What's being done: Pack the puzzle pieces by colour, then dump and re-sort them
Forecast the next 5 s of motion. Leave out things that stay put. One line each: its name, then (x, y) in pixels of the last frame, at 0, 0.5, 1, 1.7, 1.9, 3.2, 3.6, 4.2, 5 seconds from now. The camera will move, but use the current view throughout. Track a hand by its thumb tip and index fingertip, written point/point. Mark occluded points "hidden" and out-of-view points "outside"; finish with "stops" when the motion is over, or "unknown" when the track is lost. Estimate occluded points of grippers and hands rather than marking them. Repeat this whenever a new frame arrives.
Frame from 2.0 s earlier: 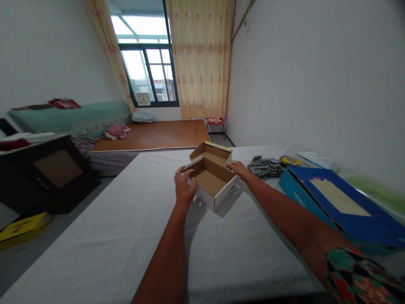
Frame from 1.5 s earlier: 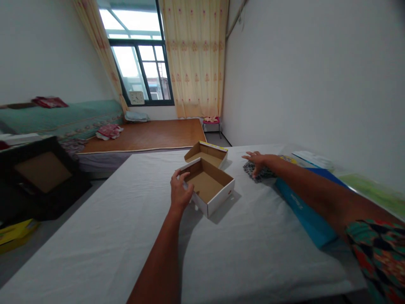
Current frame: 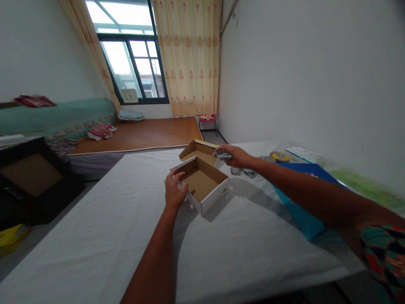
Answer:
handful of grey puzzle pieces: (222, 155) (200, 190) (200, 190) (200, 190) (200, 190) hidden hidden hidden hidden
handful of grey puzzle pieces: hidden hidden hidden (247, 163) (247, 161) (199, 186) hidden hidden hidden
handful of grey puzzle pieces: hidden hidden hidden hidden hidden hidden (258, 165) (262, 165) (206, 173)
right hand: (227, 163)/(215, 153) (229, 156)/(224, 153) (265, 175)/(253, 157) (253, 168)/(243, 159) (255, 165)/(246, 157) (245, 162)/(244, 156) (262, 173)/(254, 157) (258, 167)/(254, 162) (201, 169)/(196, 161)

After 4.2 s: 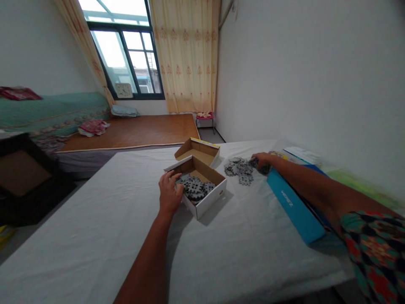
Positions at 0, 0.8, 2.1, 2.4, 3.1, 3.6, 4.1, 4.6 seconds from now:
handful of grey puzzle pieces: (259, 165) (202, 174) hidden hidden hidden hidden hidden hidden
handful of grey puzzle pieces: hidden hidden (236, 170) (236, 171) (241, 162) (209, 159) (198, 182) hidden
right hand: (256, 167)/(252, 161) (197, 171)/(192, 162) (235, 177)/(230, 162) (237, 177)/(230, 163) (241, 163)/(239, 158) (210, 156)/(206, 153) (215, 149)/(213, 147) (229, 180)/(223, 168)

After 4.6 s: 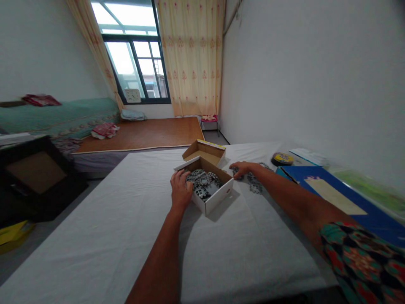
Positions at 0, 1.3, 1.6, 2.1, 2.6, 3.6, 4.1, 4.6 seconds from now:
handful of grey puzzle pieces: (239, 173) (205, 179) hidden hidden hidden hidden hidden hidden
handful of grey puzzle pieces: hidden hidden hidden (249, 176) (251, 170) (251, 165) (205, 176) hidden
right hand: (235, 179)/(230, 169) (206, 167)/(199, 157) (239, 155)/(241, 157) (248, 182)/(244, 167) (249, 176)/(247, 166) (246, 168)/(247, 162) (204, 169)/(201, 163) unknown

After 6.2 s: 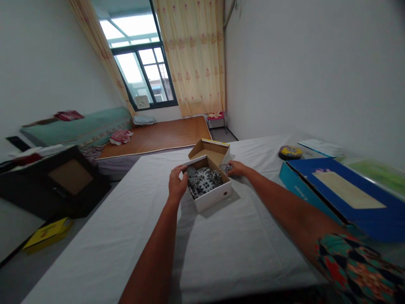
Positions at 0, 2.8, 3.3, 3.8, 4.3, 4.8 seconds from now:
white cardboard box base: (206, 184) hidden hidden (272, 164) stops
yellow and white cartoon box lid: (210, 150) hidden hidden (270, 149) stops
right hand: (228, 177)/(227, 169) (223, 221)/(218, 224) (233, 222)/(231, 221) (235, 211)/(230, 211) (230, 190)/(223, 191) (226, 195)/(222, 198)

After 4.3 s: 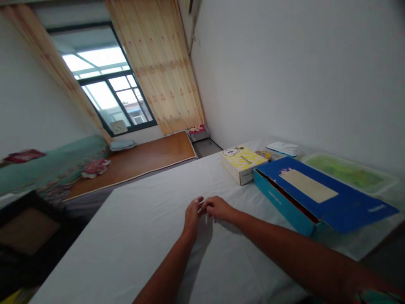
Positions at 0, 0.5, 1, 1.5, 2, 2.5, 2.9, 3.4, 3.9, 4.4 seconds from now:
left hand: (198, 200)/(203, 199) (206, 211)/(209, 203) stops
right hand: (209, 212)/(203, 214) (206, 218)/(203, 223) (204, 217)/(199, 222) stops

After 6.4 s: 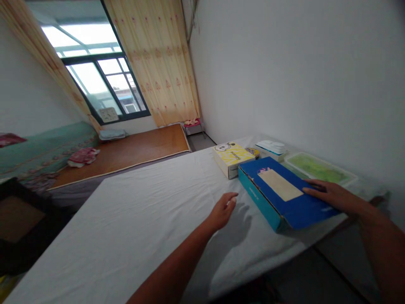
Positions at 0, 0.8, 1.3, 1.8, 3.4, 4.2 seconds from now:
white cardboard box base: (234, 169) (234, 169) hidden hidden (201, 184) (132, 202)
yellow and white cartoon box lid: (233, 156) (233, 156) (233, 156) (233, 156) (202, 169) (141, 182)
blue shoebox: hidden (145, 237) (54, 284) (95, 214) (94, 202) (94, 202)
left hand: (235, 200)/(238, 196) (110, 260)/(120, 238) outside/(8, 303) (24, 259)/(35, 244) (189, 195)/(184, 181) (130, 212)/(127, 203)

